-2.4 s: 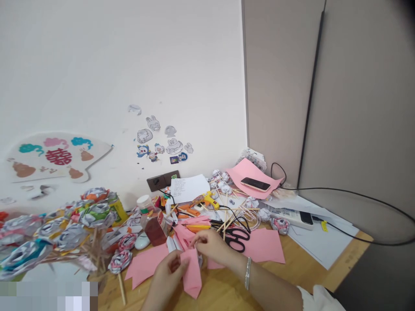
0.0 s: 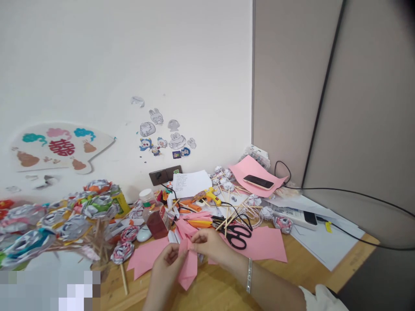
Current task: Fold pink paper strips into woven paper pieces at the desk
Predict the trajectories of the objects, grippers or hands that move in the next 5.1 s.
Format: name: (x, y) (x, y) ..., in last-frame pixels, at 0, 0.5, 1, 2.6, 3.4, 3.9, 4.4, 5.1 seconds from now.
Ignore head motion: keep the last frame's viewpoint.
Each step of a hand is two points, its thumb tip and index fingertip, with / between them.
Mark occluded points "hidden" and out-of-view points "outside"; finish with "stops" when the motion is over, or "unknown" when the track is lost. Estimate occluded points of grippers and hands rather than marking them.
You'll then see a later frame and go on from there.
pink paper piece: (188, 265) (188, 265) (190, 267) (190, 269) (191, 269) (193, 267) (194, 270) (193, 274)
left hand: (191, 246)/(188, 252) (191, 248)/(188, 251) (192, 248)/(190, 252) (193, 248)/(190, 257) (190, 246)/(189, 257) (186, 246)/(192, 244) (191, 251)/(193, 257) (192, 252)/(192, 265)

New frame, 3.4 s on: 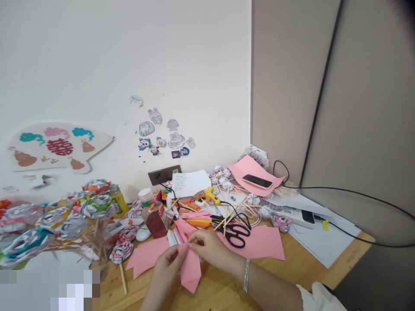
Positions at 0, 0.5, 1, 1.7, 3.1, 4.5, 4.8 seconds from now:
pink paper piece: (190, 268) (192, 266) (193, 269) (193, 272) (192, 278) (184, 243) (185, 245)
left hand: (189, 245)/(188, 256) (185, 245)/(191, 244) (190, 250)/(192, 256) (191, 251)/(191, 263) (193, 253)/(184, 267) (177, 240)/(175, 239) (178, 242)/(179, 243)

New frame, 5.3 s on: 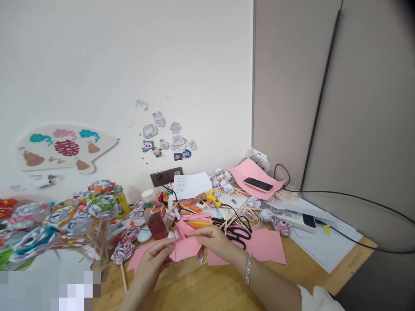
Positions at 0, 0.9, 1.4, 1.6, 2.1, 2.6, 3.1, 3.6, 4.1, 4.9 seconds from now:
pink paper piece: (186, 248) (189, 255) (189, 256) (190, 256) (189, 258) (190, 255) (193, 253) (191, 259) (184, 244) (188, 247)
left hand: (178, 245)/(179, 241) (187, 249)/(185, 252) (187, 250)/(183, 255) (188, 250)/(184, 258) (186, 250)/(180, 259) (184, 249)/(179, 258) (187, 252)/(185, 260) (191, 251)/(189, 262) (179, 241)/(175, 247) (184, 247)/(184, 260)
right hand: (194, 239)/(186, 236) (190, 249)/(188, 249) (191, 248)/(189, 250) (192, 251)/(189, 252) (194, 249)/(191, 251) (199, 244)/(191, 243) (203, 239)/(194, 237) (196, 240)/(191, 238) (191, 248)/(190, 250) (196, 240)/(192, 245)

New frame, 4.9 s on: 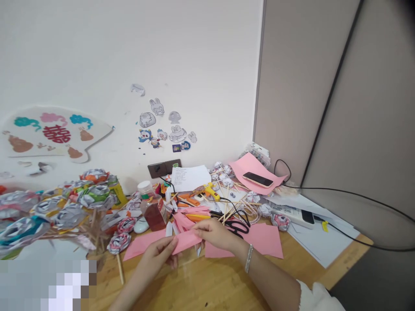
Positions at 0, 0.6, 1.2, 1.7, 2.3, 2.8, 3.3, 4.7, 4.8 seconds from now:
left hand: (181, 241)/(181, 253) (177, 239)/(182, 232) (177, 238)/(180, 238) (184, 242)/(185, 242) (189, 244)/(189, 247) (187, 245)/(186, 250) (185, 243)/(182, 249) (182, 241)/(177, 235) (180, 242)/(175, 234)
right hand: (193, 233)/(189, 238) (194, 232)/(187, 230) (194, 234)/(187, 234) (190, 239)/(187, 241) (187, 246)/(187, 247) (189, 245)/(188, 248) (193, 239)/(186, 239) (187, 242)/(187, 242) (187, 243)/(189, 250)

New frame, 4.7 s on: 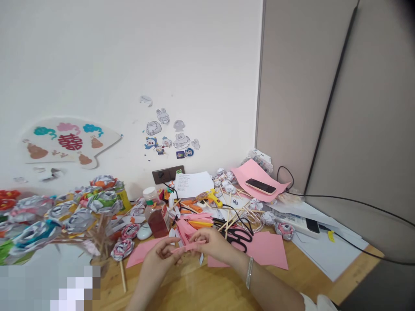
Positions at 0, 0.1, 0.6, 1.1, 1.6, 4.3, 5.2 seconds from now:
pink paper piece: (186, 248) (186, 249) (182, 243) (181, 252) (176, 252) (187, 211) (197, 223)
pink paper piece: (143, 251) (143, 251) (143, 251) (143, 251) (143, 251) (150, 249) (186, 258)
left hand: (185, 248)/(180, 241) (184, 248)/(178, 240) (173, 241)/(170, 246) (176, 240)/(174, 254) (171, 239)/(170, 254) (149, 255)/(155, 251) (187, 244)/(189, 242)
right hand: (190, 249)/(190, 248) (190, 250)/(192, 257) (193, 247)/(193, 258) (186, 256)/(195, 272) (182, 256)/(191, 273) (204, 217)/(187, 222) (186, 249)/(184, 239)

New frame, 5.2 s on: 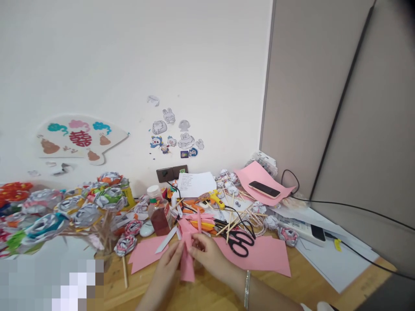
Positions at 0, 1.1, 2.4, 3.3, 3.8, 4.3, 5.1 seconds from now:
pink paper piece: (187, 258) (194, 257) (196, 254) (196, 252) (195, 250) (191, 258) (189, 264)
right hand: (188, 249)/(186, 239) (193, 239)/(198, 243) (198, 234)/(200, 240) (196, 249)/(197, 247) (197, 241)/(200, 247) (201, 231)/(201, 243) (193, 248)/(197, 256)

